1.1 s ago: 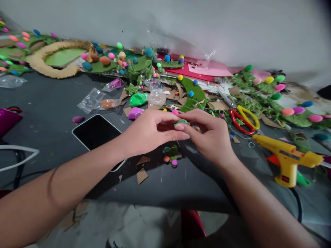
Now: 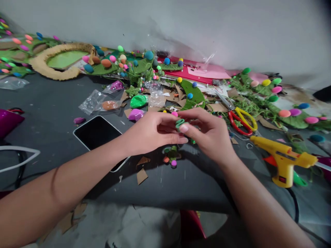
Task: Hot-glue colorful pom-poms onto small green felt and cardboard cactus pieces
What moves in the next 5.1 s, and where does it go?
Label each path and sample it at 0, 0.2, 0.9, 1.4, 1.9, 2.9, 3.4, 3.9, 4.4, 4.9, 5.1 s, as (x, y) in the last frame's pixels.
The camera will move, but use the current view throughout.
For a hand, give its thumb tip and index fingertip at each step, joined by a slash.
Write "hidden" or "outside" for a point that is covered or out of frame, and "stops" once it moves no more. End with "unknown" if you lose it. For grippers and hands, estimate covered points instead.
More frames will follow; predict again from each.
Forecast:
soft green clay lump: (180, 124) (178, 124) (185, 121) (178, 125) (179, 124) (182, 121) (182, 121) (184, 122) (135, 76) (135, 82) (136, 84)
left hand: (188, 142)/(188, 132) (187, 132)/(184, 136) (185, 130)/(181, 136) (186, 133)/(181, 138) (187, 134)/(184, 135) (189, 144)/(190, 129) (187, 139)/(189, 130) (183, 118)/(182, 126) (147, 90)/(144, 79) (143, 106)/(139, 80) (143, 107)/(141, 82)
right hand: (179, 126)/(180, 115) (181, 120)/(183, 123) (194, 110)/(196, 115) (181, 120)/(181, 124) (176, 126)/(178, 125) (185, 122)/(186, 111) (184, 122)/(184, 115) (183, 127)/(181, 118) (180, 121)/(172, 117) (176, 112)/(172, 113) (179, 115)/(176, 116)

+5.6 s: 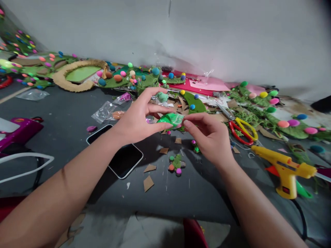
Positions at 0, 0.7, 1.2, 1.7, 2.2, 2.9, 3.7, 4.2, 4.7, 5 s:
soft green clay lump: (162, 97) (165, 102) (170, 108) (151, 93) (144, 95) (180, 132) (179, 127) (186, 120) (185, 129) (184, 121)
bag of bright green clay: (170, 120) (171, 123) (172, 130) (158, 114) (139, 107) (142, 112) stops
left hand: (173, 127)/(168, 95) (171, 126)/(169, 99) (171, 132)/(174, 106) (158, 115)/(157, 91) (150, 112)/(151, 92) (189, 142)/(188, 134) (184, 131)/(181, 126) (180, 129)/(184, 118) (185, 129)/(183, 131) (184, 133)/(188, 124)
right hand: (185, 124)/(184, 122) (179, 130)/(181, 123) (176, 135)/(178, 136) (198, 116)/(198, 124) (192, 120)/(189, 127) (180, 136)/(181, 123) (181, 135)/(180, 119) (194, 121)/(193, 116) (185, 132)/(182, 129) (190, 125)/(192, 114)

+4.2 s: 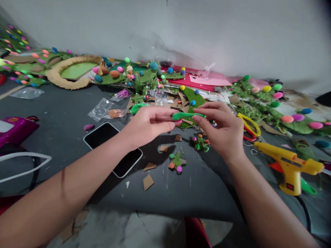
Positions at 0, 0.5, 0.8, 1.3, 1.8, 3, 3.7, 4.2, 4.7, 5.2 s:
soft green clay lump: (186, 116) (185, 126) (184, 117) (183, 125) (181, 130) (180, 126) (180, 125) (179, 127) (184, 122) (185, 121)
left hand: (180, 125)/(184, 114) (186, 126)/(183, 128) (184, 130)/(188, 121) (183, 123)/(181, 131) (187, 143)/(187, 138) (188, 140)/(187, 133) (188, 136)/(185, 133) (187, 142)/(186, 135) (188, 140)/(187, 129) (187, 138)/(185, 133)
right hand: (194, 118)/(193, 111) (185, 129)/(182, 126) (191, 121)/(192, 110) (185, 127)/(183, 124) (178, 133)/(176, 126) (179, 129)/(179, 119) (179, 127)/(179, 127) (175, 132)/(177, 122) (185, 124)/(189, 114) (194, 115)/(195, 114)

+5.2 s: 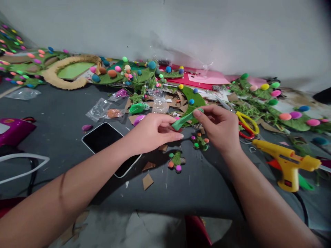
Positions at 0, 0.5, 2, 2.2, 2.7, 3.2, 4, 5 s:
soft green clay lump: (184, 120) (181, 123) (182, 119) (179, 124) (178, 124) (178, 126) (179, 130) (185, 124)
left hand: (186, 137)/(184, 132) (184, 132)/(181, 135) (187, 132)/(187, 126) (187, 131)/(186, 129) (188, 137)/(186, 130) (189, 135)/(186, 127) (186, 144)/(185, 136) (189, 136)/(180, 142)
right hand: (193, 114)/(194, 113) (185, 120)/(187, 122) (186, 121)/(186, 111) (181, 125)/(176, 122) (179, 128)/(177, 122) (180, 128)/(180, 116) (179, 133)/(176, 125) (190, 117)/(189, 117)

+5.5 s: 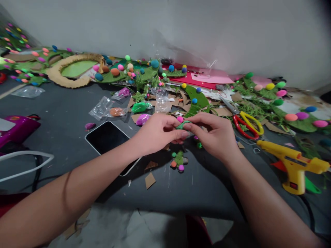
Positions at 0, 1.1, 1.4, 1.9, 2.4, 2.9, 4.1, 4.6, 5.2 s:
soft green clay lump: (183, 125) (182, 125) (189, 125) (190, 127) (183, 122) (187, 120) (194, 121) stops
bag of orange clay: (117, 112) (117, 112) (117, 112) (117, 112) (117, 112) (117, 112) hidden (128, 93) (170, 121)
left hand: (193, 134)/(187, 137) (191, 133)/(186, 134) (195, 144)/(184, 138) (192, 140)/(184, 142) (195, 131)/(189, 130) (173, 96)/(193, 118) unknown
right hand: (185, 126)/(184, 125) (184, 126)/(183, 124) (193, 117)/(194, 110) (196, 115)/(196, 111) (187, 124)/(185, 123) (189, 125)/(185, 111) (195, 114)/(197, 118) (196, 115)/(193, 117) (188, 127)/(184, 123)

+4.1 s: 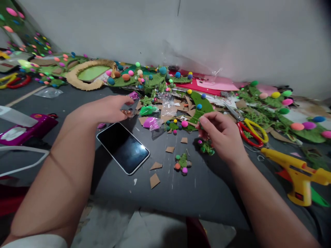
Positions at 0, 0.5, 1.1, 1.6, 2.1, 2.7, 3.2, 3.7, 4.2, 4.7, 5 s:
soft green clay lump: (199, 126) (199, 127) (199, 128) (202, 135) (198, 137) (202, 135) (206, 132) (210, 130) (197, 131) (191, 126) (192, 130)
bag of orange clay: hidden (139, 97) (177, 125) (177, 126) (180, 132) (178, 132) (147, 98) (133, 106) (118, 115) stops
right hand: (200, 119)/(201, 123) (200, 120)/(198, 122) (193, 131)/(189, 127) (186, 134)/(186, 127) (183, 139)/(182, 135) (185, 134)/(184, 137) (205, 116)/(209, 131) (205, 120)/(195, 125) (192, 133)/(191, 110) (187, 139)/(193, 105) (190, 135)/(187, 124)

